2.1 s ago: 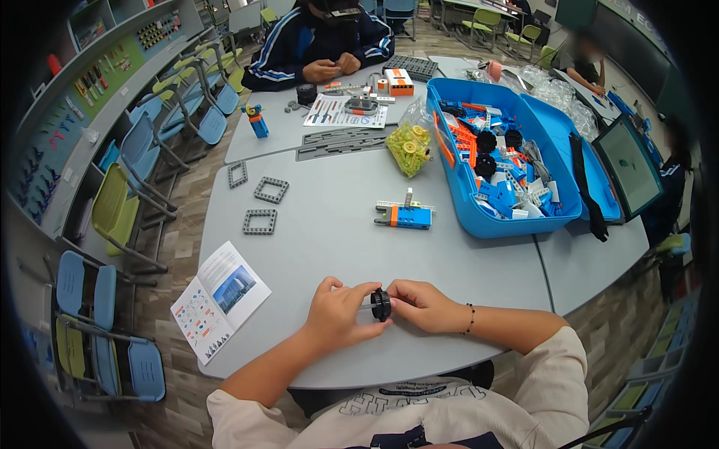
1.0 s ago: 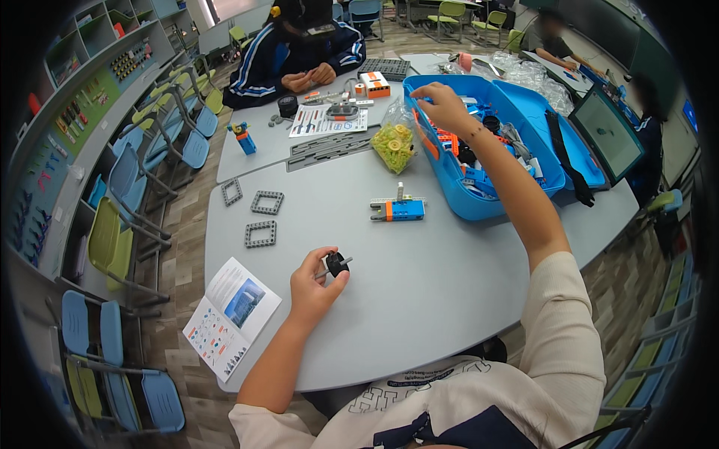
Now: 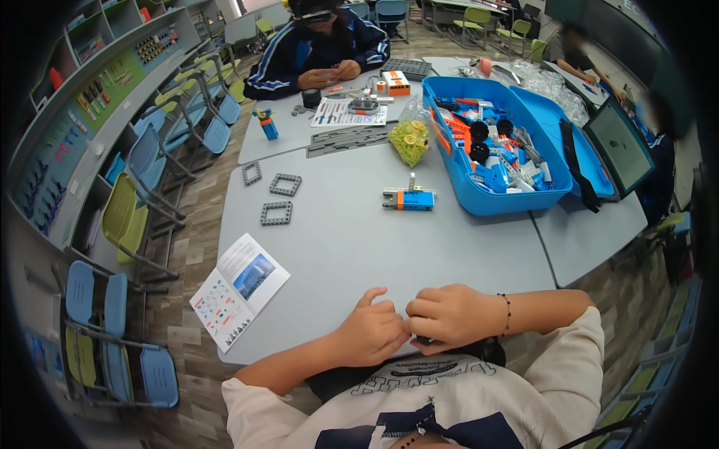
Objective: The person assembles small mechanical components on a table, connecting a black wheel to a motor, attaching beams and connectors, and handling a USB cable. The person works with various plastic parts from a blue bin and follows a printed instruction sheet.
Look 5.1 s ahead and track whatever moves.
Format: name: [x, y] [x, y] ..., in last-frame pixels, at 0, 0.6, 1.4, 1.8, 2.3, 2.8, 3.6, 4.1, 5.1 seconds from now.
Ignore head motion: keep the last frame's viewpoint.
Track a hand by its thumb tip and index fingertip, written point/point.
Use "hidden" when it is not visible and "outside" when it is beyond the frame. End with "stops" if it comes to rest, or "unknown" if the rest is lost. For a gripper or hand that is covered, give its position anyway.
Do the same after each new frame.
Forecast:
black wheel: [424, 337] [425, 354] [535, 160] [489, 158] stops
blue and orange motor: [411, 200] [411, 200] [411, 200] [411, 200] [411, 200] [404, 199] [395, 226] [383, 263] [366, 263]
long white beam: [409, 190] [409, 190] [409, 190] [409, 190] [409, 190] [397, 189] [387, 215] [386, 246] [407, 208]
short white beam: [412, 182] [412, 182] [412, 182] [412, 182] [412, 182] [406, 179] [394, 206] [404, 211] [424, 222]
left hand: [406, 335]/[401, 335] [417, 348]/[414, 348] [303, 225]/[300, 230] [326, 143]/[326, 141] [329, 180]/[329, 167] [341, 164]/[330, 148] [377, 246]/[363, 212] [378, 251]/[369, 226] [363, 249]/[368, 236]
right hand: [417, 338]/[423, 326] [422, 355]/[421, 336] [517, 170]/[525, 150] [516, 185]/[519, 157] [453, 249]/[448, 222] [416, 212]/[415, 192] [406, 237]/[411, 214] [388, 266]/[385, 248] [409, 231]/[406, 234]

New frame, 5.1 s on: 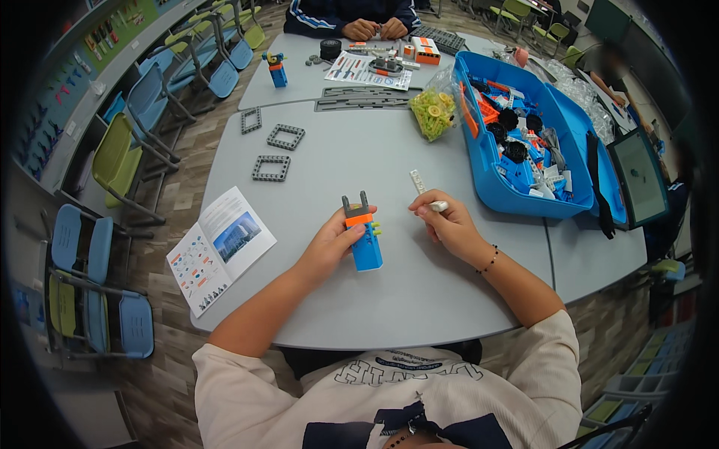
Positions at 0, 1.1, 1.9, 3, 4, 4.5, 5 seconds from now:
blue and orange motor: [364, 240] [373, 248] [373, 248] [380, 271] [375, 262] [371, 252] [376, 252]
long white beam: [420, 186] [381, 216] [385, 217] [385, 233] [382, 232] [381, 213] [378, 216]
short white beam: [438, 207] [406, 237] [407, 241] [406, 263] [403, 256] [410, 236] [411, 238]
left hand: [364, 224]/[370, 209] [373, 231]/[360, 202] [378, 233]/[356, 196] [386, 258]/[375, 237] [379, 249]/[366, 210] [384, 226]/[375, 194] [381, 223]/[374, 197]
right hand: [418, 211]/[413, 214] [383, 240]/[388, 248] [384, 240]/[388, 247] [389, 267]/[396, 260] [384, 259]/[387, 258] [390, 241]/[397, 245] [388, 244]/[394, 250]

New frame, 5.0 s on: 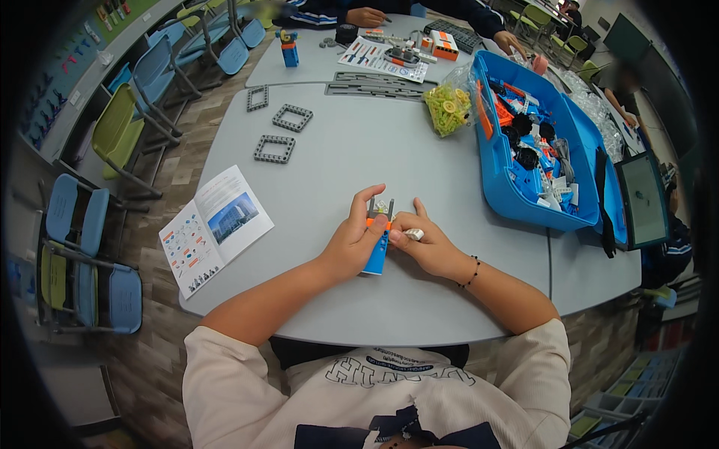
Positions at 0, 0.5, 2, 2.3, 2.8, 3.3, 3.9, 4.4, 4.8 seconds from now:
blue and orange motor: [377, 246] [382, 245] [380, 263] [384, 259] [359, 234] [376, 272] [355, 243] [354, 237] [354, 236]
long white beam: [382, 209] [391, 212] [434, 192] stops
short white beam: [415, 235] [419, 236] [424, 204] stops
yellow-green connector pin: hidden hidden hidden hidden [360, 211] [383, 254] hidden hidden hidden
left hand: [385, 217]/[379, 189] [388, 225]/[379, 190] [375, 230]/[378, 230] [377, 231]/[382, 233] [344, 205]/[350, 207] [377, 251]/[374, 243] [348, 220]/[350, 217] [351, 217]/[354, 215] [349, 213]/[354, 213]
right hand: [390, 238]/[395, 245] [395, 236]/[400, 242] [383, 231]/[383, 241] [386, 226]/[383, 238] [403, 220]/[406, 239] [383, 264]/[382, 271] [456, 213]/[451, 225] [483, 87]/[488, 84] [480, 80]/[478, 77]

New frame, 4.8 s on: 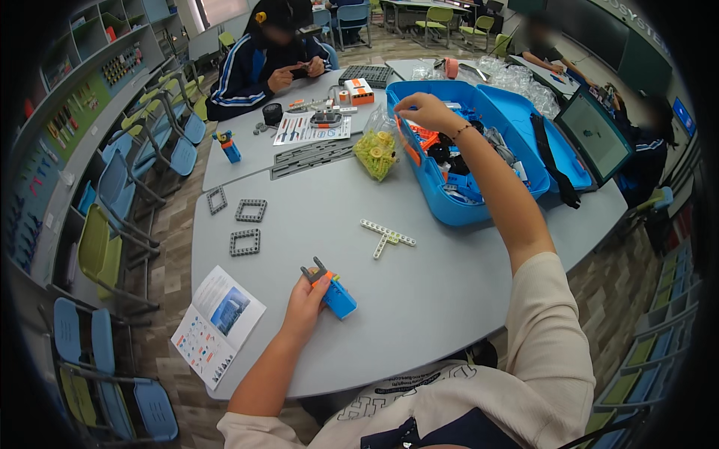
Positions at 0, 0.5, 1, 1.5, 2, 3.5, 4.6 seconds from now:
blue and orange motor: [334, 294] [341, 304] [346, 312] [280, 292] [314, 293] [307, 285] [307, 285]
long white beam: [388, 232] [388, 232] [388, 232] [388, 232] [388, 232] [373, 298] [370, 306]
short white beam: [381, 247] [381, 247] [381, 247] [381, 247] [381, 247] [363, 309] [372, 325]
yellow-green connector pin: [336, 277] [350, 288] [376, 245] [404, 199] [398, 118] hidden hidden
left hand: [324, 277]/[329, 275] [336, 281]/[346, 280] [340, 291]/[346, 288] [273, 276]/[282, 272] [315, 275]/[311, 265] [357, 307]/[360, 315] [375, 327]/[371, 317]
right hand: [395, 114]/[393, 111] [357, 295]/[361, 285] [358, 299]/[362, 295] [403, 194]/[407, 214] [404, 122]/[409, 121] [371, 291]/[388, 298] [363, 299]/[365, 321]

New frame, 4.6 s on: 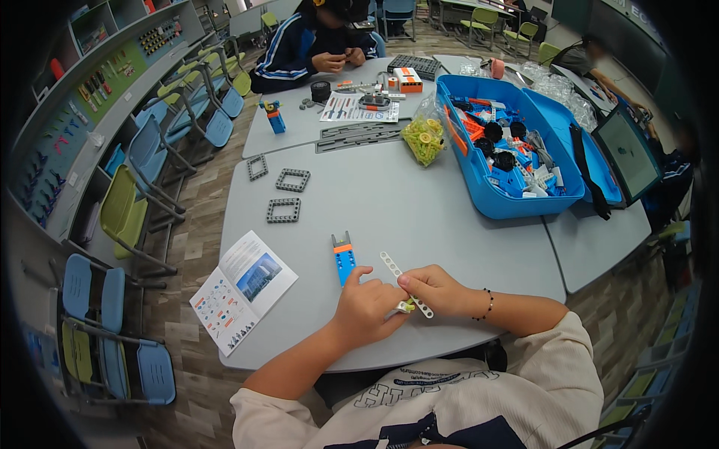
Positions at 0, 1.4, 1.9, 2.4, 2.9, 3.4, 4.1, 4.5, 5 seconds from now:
long white beam: [407, 285] [421, 252] [540, 137] [531, 174] stops
short white beam: [403, 306] [366, 302] [355, 277] [361, 279] [391, 299] [376, 279] [381, 277] [388, 283] [387, 278]
yellow-green connector pin: hidden [380, 295] [367, 272] [375, 274] [405, 296] [459, 103] hidden hidden hidden
yellow-green connector pin: hidden hidden hidden hidden hidden [380, 277] [383, 274] [395, 283] [413, 254]
left hand: [406, 309]/[405, 298] [384, 296]/[381, 299] [368, 275]/[362, 280] [377, 278]/[370, 282] [408, 304]/[403, 296] [382, 288]/[381, 277] [385, 282]/[390, 280] [398, 292]/[386, 287] [387, 287]/[382, 286]
right hand: [399, 278]/[397, 301] [412, 264]/[415, 286] [533, 158]/[536, 145] [494, 206]/[497, 183] [418, 295]/[414, 289] [461, 105]/[463, 105] [428, 179]/[429, 171] [403, 290]/[414, 279] [399, 285]/[409, 280]

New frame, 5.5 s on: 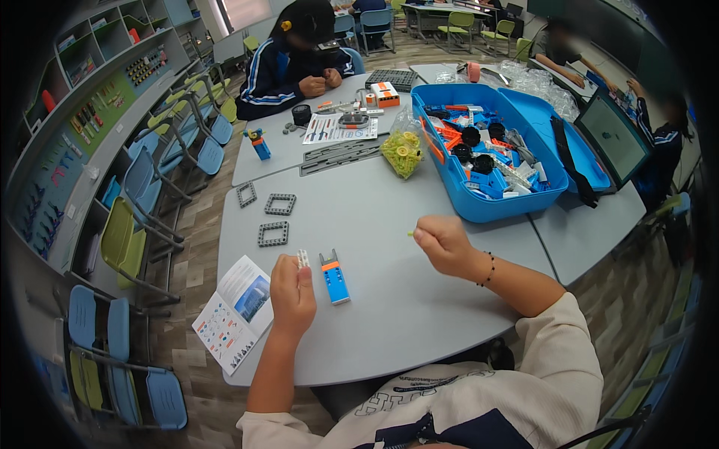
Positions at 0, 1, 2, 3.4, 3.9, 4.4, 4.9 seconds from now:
blue and orange motor: [335, 280] [335, 280] [335, 280] [340, 276] [370, 288] [371, 299] [376, 299]
short white beam: [303, 259] [355, 272] [406, 234] hidden hidden hidden hidden
left hand: [317, 266]/[315, 272] [355, 283]/[351, 277] [353, 281]/[351, 267] [346, 287]/[332, 270] [367, 302]/[365, 275] [387, 306]/[376, 285] [391, 307]/[380, 284]
right hand: [408, 239]/[420, 245] [425, 131]/[421, 128] [425, 233]/[425, 222] [401, 243]/[392, 256] [378, 270]/[386, 286] [382, 282]/[395, 297] [381, 291]/[378, 296]

